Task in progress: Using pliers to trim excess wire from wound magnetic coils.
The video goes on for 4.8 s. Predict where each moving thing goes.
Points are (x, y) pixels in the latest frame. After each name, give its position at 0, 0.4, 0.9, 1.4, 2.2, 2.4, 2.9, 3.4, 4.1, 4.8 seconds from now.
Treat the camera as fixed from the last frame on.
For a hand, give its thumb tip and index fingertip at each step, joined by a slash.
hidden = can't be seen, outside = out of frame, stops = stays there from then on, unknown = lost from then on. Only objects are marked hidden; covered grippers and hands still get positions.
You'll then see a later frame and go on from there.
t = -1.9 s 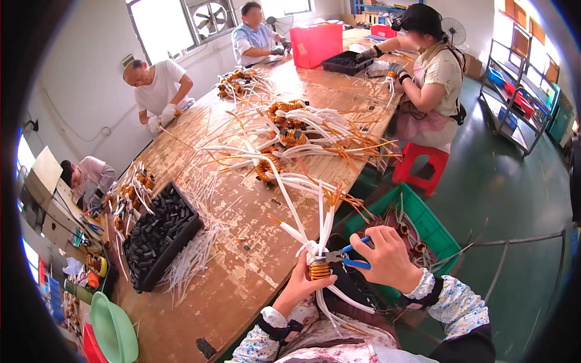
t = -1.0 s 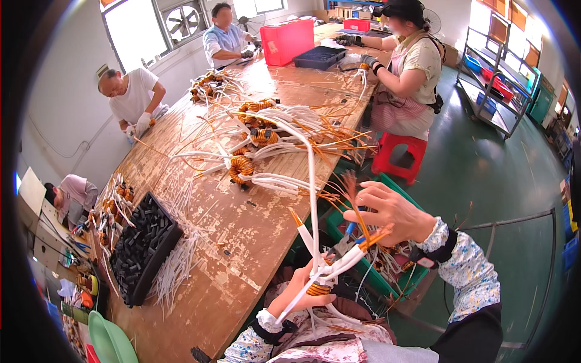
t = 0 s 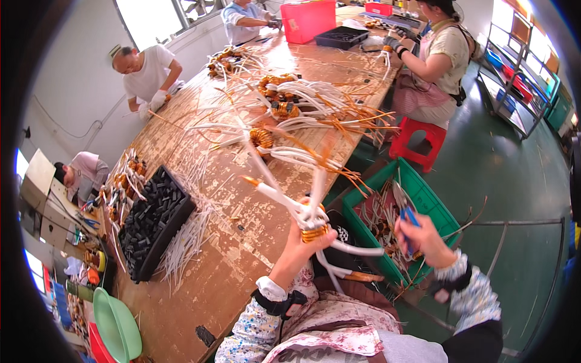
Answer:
blue-handled cutting pliers: (408, 221) (340, 273) (334, 272) (342, 273) (323, 238) (319, 199) (276, 112) (269, 207) stops
copper coil with white-sleeved leads: (313, 229) (305, 219) (302, 227) (316, 231) (299, 214) (292, 174) (258, 106) (259, 111) stops
left hand: (331, 235)/(317, 205) (311, 217)/(302, 197) (314, 230)/(302, 204) (338, 235)/(319, 204) (296, 221)/(281, 199) (275, 216)/(273, 189) (292, 224)/(296, 214) (381, 293)/(381, 286) (393, 311)/(393, 307) (405, 326)/(406, 323)
right hand: (402, 224)/(398, 233) (344, 268)/(321, 294) (343, 262)/(314, 289) (344, 271)/(340, 289) (310, 243)/(323, 231) (303, 211)/(316, 199) (285, 113)/(283, 105) (283, 217)/(275, 194) (286, 335)/(288, 324) (297, 288)/(299, 286)

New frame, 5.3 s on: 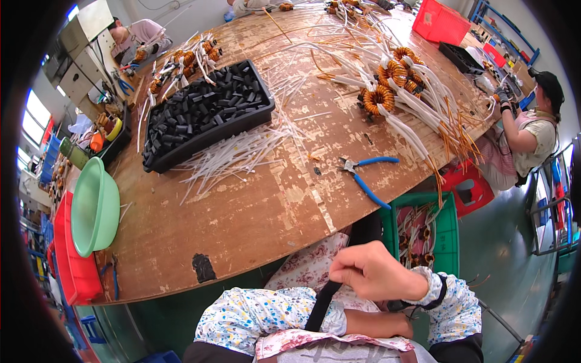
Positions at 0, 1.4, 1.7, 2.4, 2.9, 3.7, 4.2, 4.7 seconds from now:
left hand: (396, 344)/(397, 340) (396, 349)/(400, 345) (396, 347)/(403, 347) (395, 342)/(400, 345) (391, 334)/(395, 334) (371, 177)/(397, 163) (367, 190)/(376, 183) (365, 167)/(379, 166)
right hand: (336, 276)/(336, 274) (328, 269)/(329, 273) (347, 272)/(347, 266) (329, 298)/(334, 291) (332, 331)/(330, 322) (366, 249)/(356, 227) (306, 277)/(299, 250) (303, 270)/(295, 243)

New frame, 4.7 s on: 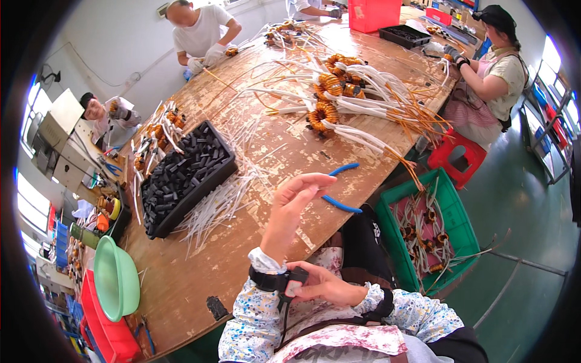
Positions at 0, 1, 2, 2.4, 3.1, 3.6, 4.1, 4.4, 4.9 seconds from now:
blue-handled cutting pliers: (334, 186) (334, 186) (334, 186) (334, 186) (334, 186) (336, 190) (389, 245) (381, 260) (384, 263)
copper coil with white-sleeved leads: hidden hidden hidden (463, 222) (332, 268) (326, 254) (349, 270) (344, 280) (344, 277)
left hand: (312, 185)/(327, 180) (378, 292)/(384, 277) (324, 233)/(329, 224) (386, 258)/(384, 219) (331, 283)/(328, 258) (326, 267)/(322, 250) (336, 279)/(346, 258) (331, 282)/(340, 260) (328, 286)/(341, 260)
right hand: (294, 288)/(284, 268) (382, 209)/(380, 210) (471, 222)/(464, 228) (543, 209)/(526, 232) (358, 202)/(359, 188) (344, 205)/(348, 182) (390, 256)/(395, 234) (388, 268)/(389, 245) (392, 274)/(399, 252)

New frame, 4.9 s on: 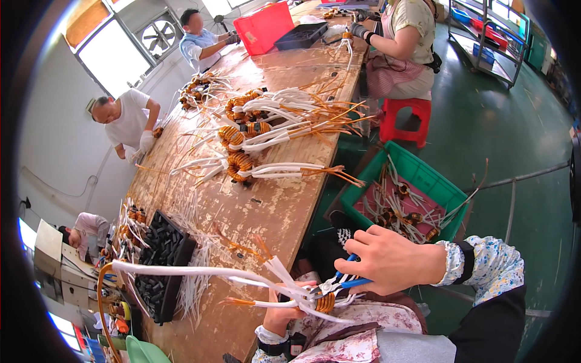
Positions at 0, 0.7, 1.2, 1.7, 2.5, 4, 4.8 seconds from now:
blue-handled cutting pliers: (340, 281) (353, 261) (360, 257) (371, 273) (345, 312) (316, 232) (361, 122)
copper coil with white-sleeved leads: (320, 300) (318, 264) (338, 264) (304, 266) (278, 308) (266, 247) (245, 114)
left hand: (306, 314)/(311, 287) (320, 277)/(312, 257) (343, 277)/(338, 257) (303, 279)/(288, 251) (239, 305)/(261, 284) (256, 276)/(245, 243) (287, 262)/(290, 249)
right hand: (354, 287)/(351, 266) (356, 274)/(357, 253) (362, 270)/(363, 245) (373, 272)/(366, 289) (343, 306)/(341, 335) (311, 241)/(308, 231) (346, 118)/(349, 121)

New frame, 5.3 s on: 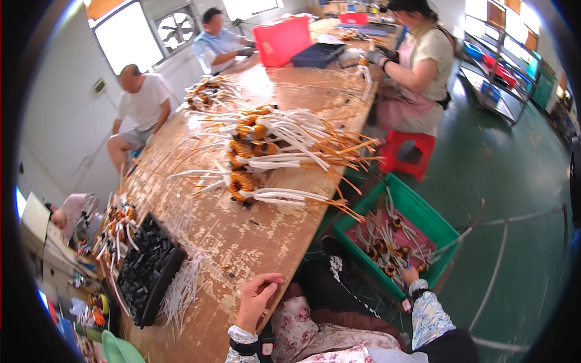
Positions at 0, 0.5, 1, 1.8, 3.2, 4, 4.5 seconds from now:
blue-handled cutting pliers: hidden hidden hidden (406, 270) (412, 162) (371, 251) (340, 277)
copper coil with white-sleeved leads: hidden hidden hidden hidden (342, 319) (340, 310) (289, 284)
left hand: (270, 287)/(274, 279) (276, 287)/(279, 279) (278, 285)/(281, 277) (275, 288)/(280, 282) (350, 318)/(351, 294) (356, 318)/(328, 269) (308, 290)/(280, 262)
right hand: (396, 269)/(399, 269) (393, 266)/(398, 263) (391, 263)/(394, 260) (396, 277)/(398, 280) (420, 143)/(417, 145) (368, 269)/(362, 269) (338, 289)/(343, 271)

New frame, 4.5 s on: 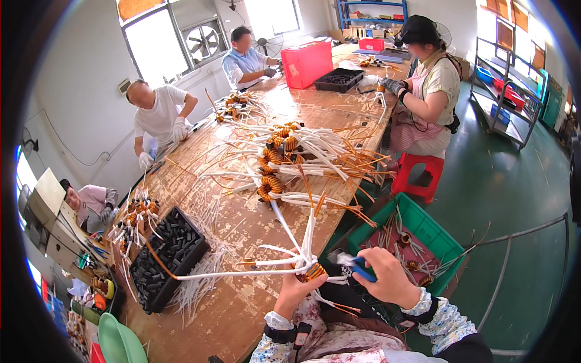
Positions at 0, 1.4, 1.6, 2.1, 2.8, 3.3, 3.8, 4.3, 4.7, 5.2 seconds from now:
blue-handled cutting pliers: (358, 264) (350, 268) (352, 273) (342, 317) (334, 305) (361, 286) (295, 273) (349, 222) (419, 229) (319, 241)
copper coil with white-sleeved leads: (310, 271) (327, 274) (327, 275) (300, 261) (305, 274) (304, 275) (340, 299) (330, 284) (264, 180) (266, 183)
left hand: (327, 277)/(304, 251) (339, 283)/(321, 255) (341, 283)/(324, 258) (307, 263)/(287, 236) (318, 279)/(292, 248) (321, 280)/(297, 251) (350, 317)/(353, 290) (337, 289)/(336, 264) (242, 176)/(254, 169) (272, 205)/(255, 190)
right hand: (355, 277)/(361, 258) (355, 281)/(360, 257) (361, 280)/(358, 262) (345, 306)/(325, 330) (336, 300)/(319, 319) (352, 300)/(356, 296) (314, 305)/(302, 283) (325, 230)/(335, 215) (407, 231)/(414, 223) (315, 252)/(319, 232)

